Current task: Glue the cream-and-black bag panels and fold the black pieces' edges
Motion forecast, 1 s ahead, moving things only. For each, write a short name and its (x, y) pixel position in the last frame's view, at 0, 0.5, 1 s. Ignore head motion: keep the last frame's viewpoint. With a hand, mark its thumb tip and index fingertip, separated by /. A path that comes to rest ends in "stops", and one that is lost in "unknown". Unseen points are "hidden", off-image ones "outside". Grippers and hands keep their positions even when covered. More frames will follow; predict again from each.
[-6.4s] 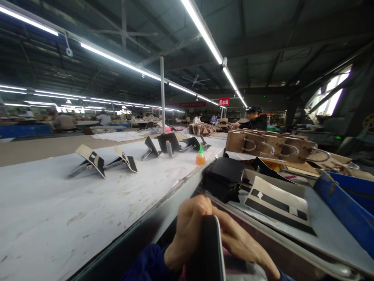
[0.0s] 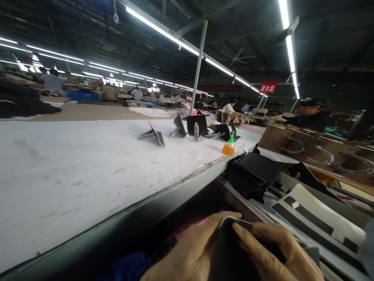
cream-and-black bag panel: (237, 226) (234, 228) (226, 230)
black lining piece: (229, 254) (228, 258) (224, 261)
left hand: (232, 249)/(241, 218) (215, 233)/(233, 225) (224, 237)/(223, 226)

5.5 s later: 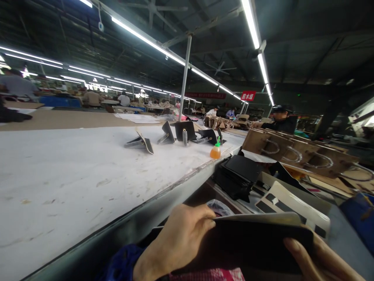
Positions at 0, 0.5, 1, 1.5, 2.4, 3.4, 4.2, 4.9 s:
cream-and-black bag panel: (257, 220) (253, 219) (262, 222) (258, 229) (264, 231) (223, 237) (211, 232) (232, 233)
black lining piece: (245, 246) (249, 246) (257, 252) (258, 260) (265, 263) hidden hidden hidden
left hand: (211, 220)/(219, 231) (220, 224)/(231, 235) (240, 223)/(245, 235) (236, 230)/(243, 248) (246, 228)/(251, 246) (206, 199)/(232, 195) (201, 195)/(200, 200) unknown

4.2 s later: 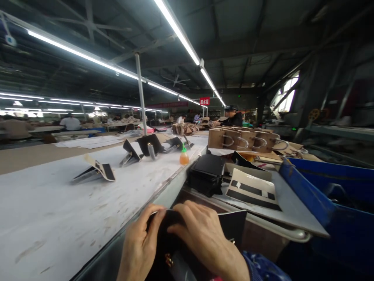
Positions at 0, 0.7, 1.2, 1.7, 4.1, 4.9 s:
cream-and-black bag panel: (175, 246) (194, 237) (356, 144) hidden hidden hidden
cream-and-black bag panel: (100, 168) (100, 168) (100, 168) (100, 168) (187, 230) (187, 234)
black lining piece: (209, 165) (209, 165) (209, 165) (206, 164) hidden (175, 277)
right hand: (168, 228)/(174, 217) (238, 234)/(236, 238) (275, 152)/(274, 152) (206, 168)/(208, 166) unknown

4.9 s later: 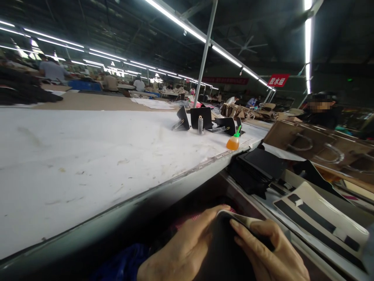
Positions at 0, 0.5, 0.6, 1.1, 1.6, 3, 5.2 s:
cream-and-black bag panel: (240, 221) (236, 221) (236, 221) (235, 224) (233, 224) (231, 229) (236, 207)
black lining piece: (227, 251) (223, 253) (222, 253) (221, 258) (225, 258) (250, 259) (248, 237)
left hand: (218, 234)/(227, 209) (220, 243)/(234, 213) (218, 241)/(234, 214) (225, 230)/(234, 225) (224, 223)/(233, 226) (206, 229)/(215, 224) unknown
right hand: (240, 232)/(230, 223) (240, 231)/(231, 222) (240, 231)/(230, 221) (238, 235)/(230, 220) (237, 235)/(225, 218) (260, 228)/(255, 222) (296, 238)/(279, 223)

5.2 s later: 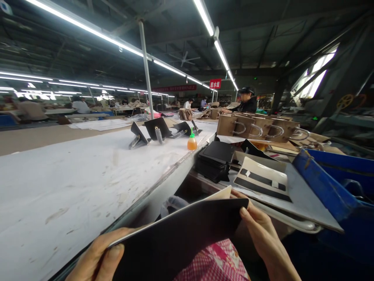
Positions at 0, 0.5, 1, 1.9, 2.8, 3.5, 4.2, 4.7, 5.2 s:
cream-and-black bag panel: (196, 205) (194, 197) (204, 206) (210, 209) (217, 219) (220, 211) (217, 220) (214, 227) (187, 223)
black lining piece: (178, 238) (195, 228) (206, 232) (211, 234) (220, 246) (223, 248) (233, 255) (200, 237) hidden
right hand: (238, 208)/(229, 201) (242, 205)/(238, 193) unknown

